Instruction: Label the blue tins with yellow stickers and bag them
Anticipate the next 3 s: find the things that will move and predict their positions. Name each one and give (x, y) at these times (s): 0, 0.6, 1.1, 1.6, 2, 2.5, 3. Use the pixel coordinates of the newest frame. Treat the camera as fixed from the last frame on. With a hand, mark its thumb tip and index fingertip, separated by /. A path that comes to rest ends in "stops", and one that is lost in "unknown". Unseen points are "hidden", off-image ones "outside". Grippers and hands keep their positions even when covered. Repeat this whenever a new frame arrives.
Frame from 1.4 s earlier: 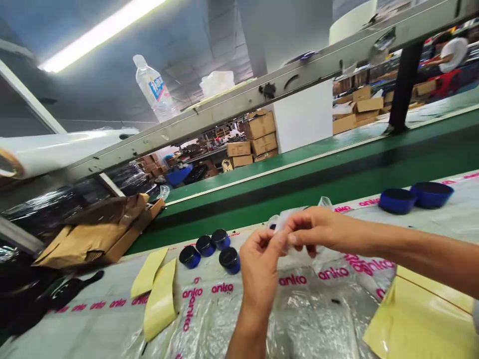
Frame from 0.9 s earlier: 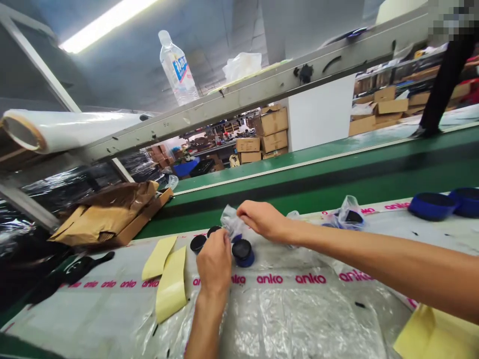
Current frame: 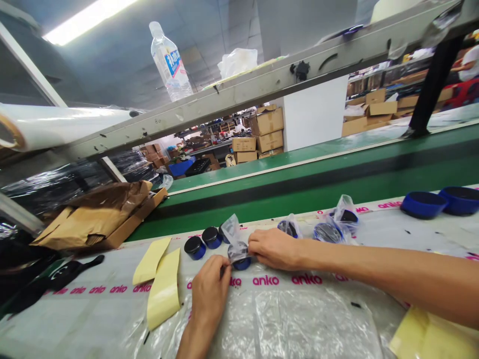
blue tin with black lid: (239, 257) (240, 256) (242, 259) (246, 253) (252, 253) (268, 247) (272, 251)
small clear plastic bag: (235, 239) (235, 249) (240, 257) (247, 252) (252, 251) (269, 246) (274, 250)
bagged blue tin: (288, 229) (288, 229) (288, 229) (288, 229) (288, 229) (273, 239) (280, 242)
left hand: (227, 266)/(230, 269) (241, 272)/(235, 260) (235, 263)/(235, 276) (228, 253)/(234, 270) (251, 261)/(225, 235) (285, 254)/(270, 228) (284, 257)/(275, 231)
right hand: (256, 256)/(254, 258) (255, 264)/(245, 251) (250, 273)/(254, 268) (260, 233)/(266, 239) (285, 236)/(272, 204) (280, 240)/(276, 243) (296, 239)/(267, 220)

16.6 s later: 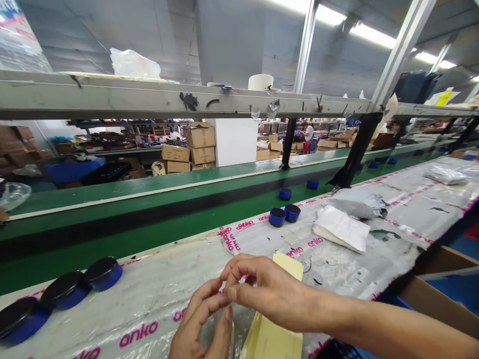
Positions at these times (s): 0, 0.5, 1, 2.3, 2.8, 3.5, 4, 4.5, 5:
blue tin with black lid: (103, 273) (103, 273) (103, 273) (142, 283) (176, 300) (179, 316) stops
right hand: (233, 295)/(232, 302) (203, 295)/(201, 300) (186, 318)/(175, 326) (175, 261)/(180, 267) (192, 280)/(192, 278) (192, 307)/(193, 299) (195, 308)/(196, 309) (193, 315)/(190, 320) (191, 312)/(190, 316)

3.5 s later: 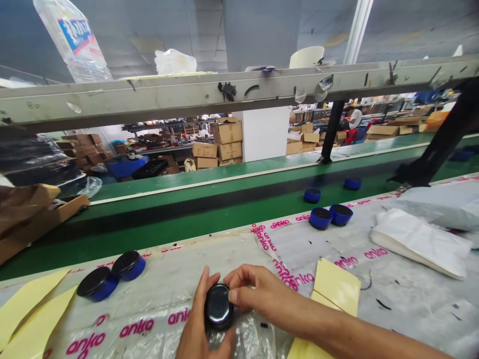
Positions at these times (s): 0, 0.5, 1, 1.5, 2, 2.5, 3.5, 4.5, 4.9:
blue tin with black lid: (219, 305) (222, 305) (220, 304) (220, 304) (221, 304) (221, 305) (220, 294) (210, 274) (210, 274)
left hand: (224, 314)/(206, 269) (227, 308)/(201, 270) (225, 306)/(199, 272) (226, 306)/(199, 272) (224, 307)/(200, 274) (224, 308)/(202, 275) (225, 293)/(193, 259) (211, 279)/(215, 279) (213, 281)/(220, 279)
right hand: (233, 301)/(233, 293) (237, 303)/(237, 303) (234, 309)/(232, 313) (232, 305)/(232, 309) (234, 305)/(231, 309) (233, 303)/(231, 307) (232, 270)/(231, 265) (215, 278)/(210, 280) (217, 280)/(212, 284)

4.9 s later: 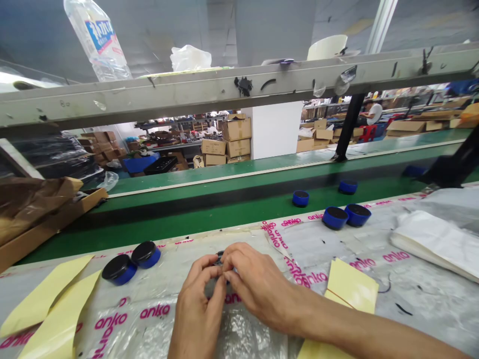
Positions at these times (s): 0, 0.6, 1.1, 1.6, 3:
blue tin with black lid: (120, 269) (122, 266) (163, 318) (185, 324) (189, 328)
left hand: (226, 272)/(232, 271) (149, 258)/(140, 230) (171, 319)/(152, 279) (185, 332)/(161, 297) (184, 341)/(170, 301)
right hand: (230, 272)/(225, 276) (232, 264)/(234, 272) (208, 298)/(209, 304) (204, 318)/(199, 325) (205, 316)/(198, 324)

